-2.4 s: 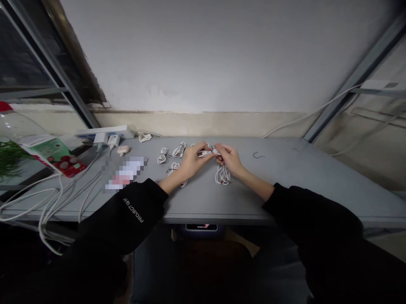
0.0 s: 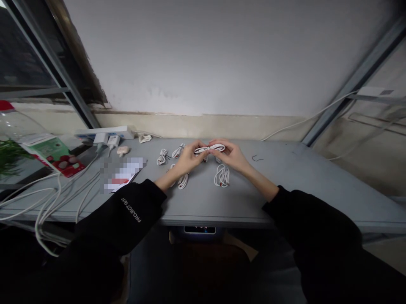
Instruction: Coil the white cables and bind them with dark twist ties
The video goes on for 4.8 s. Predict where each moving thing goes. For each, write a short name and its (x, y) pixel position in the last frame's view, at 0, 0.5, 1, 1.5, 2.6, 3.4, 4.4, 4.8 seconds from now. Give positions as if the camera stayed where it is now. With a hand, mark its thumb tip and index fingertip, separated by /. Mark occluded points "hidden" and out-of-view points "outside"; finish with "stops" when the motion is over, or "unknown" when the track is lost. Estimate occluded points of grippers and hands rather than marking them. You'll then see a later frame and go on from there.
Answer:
left hand: (213, 149)/(207, 151) (216, 152)/(208, 152) (211, 145)/(208, 153) (213, 148)/(207, 153) (205, 146)/(204, 147) (207, 151)/(207, 162) (213, 148)/(209, 153) (213, 148)/(209, 152)

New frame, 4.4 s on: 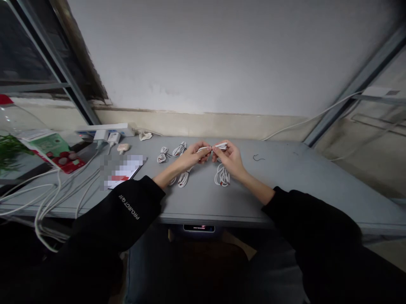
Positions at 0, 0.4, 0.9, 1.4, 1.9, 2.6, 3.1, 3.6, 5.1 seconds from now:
coiled white cable with dark tie: (212, 149) (212, 148) (213, 147) (212, 146) (208, 162) (205, 179) stops
coiled white cable: (222, 175) (222, 175) (222, 175) (222, 175) (222, 175) (222, 175) (222, 175) (227, 178) (211, 164)
left hand: (214, 147)/(210, 151) (214, 147)/(210, 151) (211, 148)/(209, 150) (210, 148)/(208, 149) (207, 148)/(206, 159) (209, 157)/(208, 158) (210, 153)/(211, 153) (212, 150)/(212, 152) (210, 170)/(207, 173)
right hand: (213, 146)/(215, 148) (213, 146)/(215, 146) (212, 144)/(214, 146) (212, 146)/(213, 145) (208, 156)/(204, 146) (214, 155)/(213, 157) (223, 167)/(222, 163) (222, 163)/(229, 167) (203, 164)/(214, 166)

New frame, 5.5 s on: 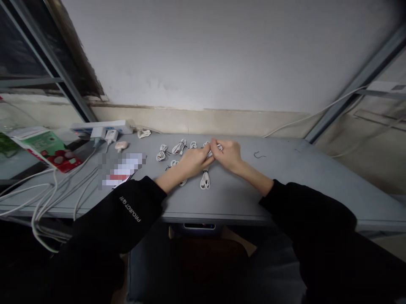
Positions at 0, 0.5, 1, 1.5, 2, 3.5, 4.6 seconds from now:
coiled white cable: (213, 152) (212, 150) (209, 146) (209, 145) hidden (210, 148) (211, 142)
dark twist tie: (258, 155) (253, 155) (248, 154) (242, 153) (216, 145) hidden (211, 147)
left hand: (213, 156)/(211, 145) (214, 153)/(210, 156) (210, 148)/(208, 154) (211, 146)/(207, 154) unknown
right hand: (211, 139)/(215, 153) (222, 132)/(227, 151) (251, 152)/(256, 156) (242, 160)/(242, 155) (213, 144)/(214, 142) (209, 153)/(207, 153) (209, 151)/(209, 154)

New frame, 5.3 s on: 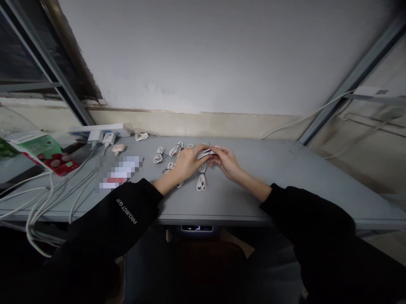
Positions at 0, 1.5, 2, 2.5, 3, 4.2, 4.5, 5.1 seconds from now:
left hand: (212, 156)/(210, 148) (210, 152)/(208, 156) (209, 148)/(205, 156) (207, 147)/(205, 156) (210, 149)/(211, 151) (210, 150)/(210, 156) (208, 152)/(209, 156) (205, 154)/(209, 156)

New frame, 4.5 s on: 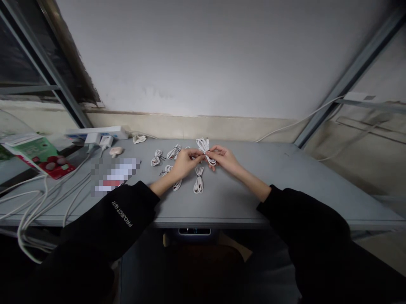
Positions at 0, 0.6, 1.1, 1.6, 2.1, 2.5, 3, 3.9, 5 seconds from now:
left hand: (205, 155)/(206, 158) (202, 156)/(206, 159) (204, 154)/(209, 157) (206, 153)/(205, 159) (206, 152)/(202, 160) (204, 153)/(202, 159) (203, 150)/(198, 159) (205, 147)/(201, 157) (203, 150)/(199, 163)

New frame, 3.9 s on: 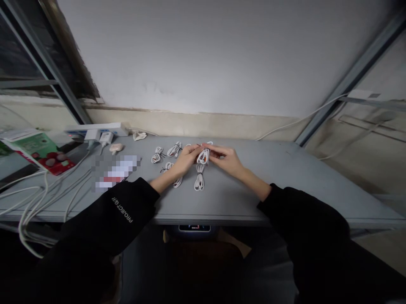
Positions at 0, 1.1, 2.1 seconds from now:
coiled white cable: (204, 155) (205, 156) (218, 171)
dark twist tie: hidden (207, 153) (216, 168)
right hand: (205, 156)/(202, 151) (207, 144)/(208, 148) (209, 163)/(213, 162)

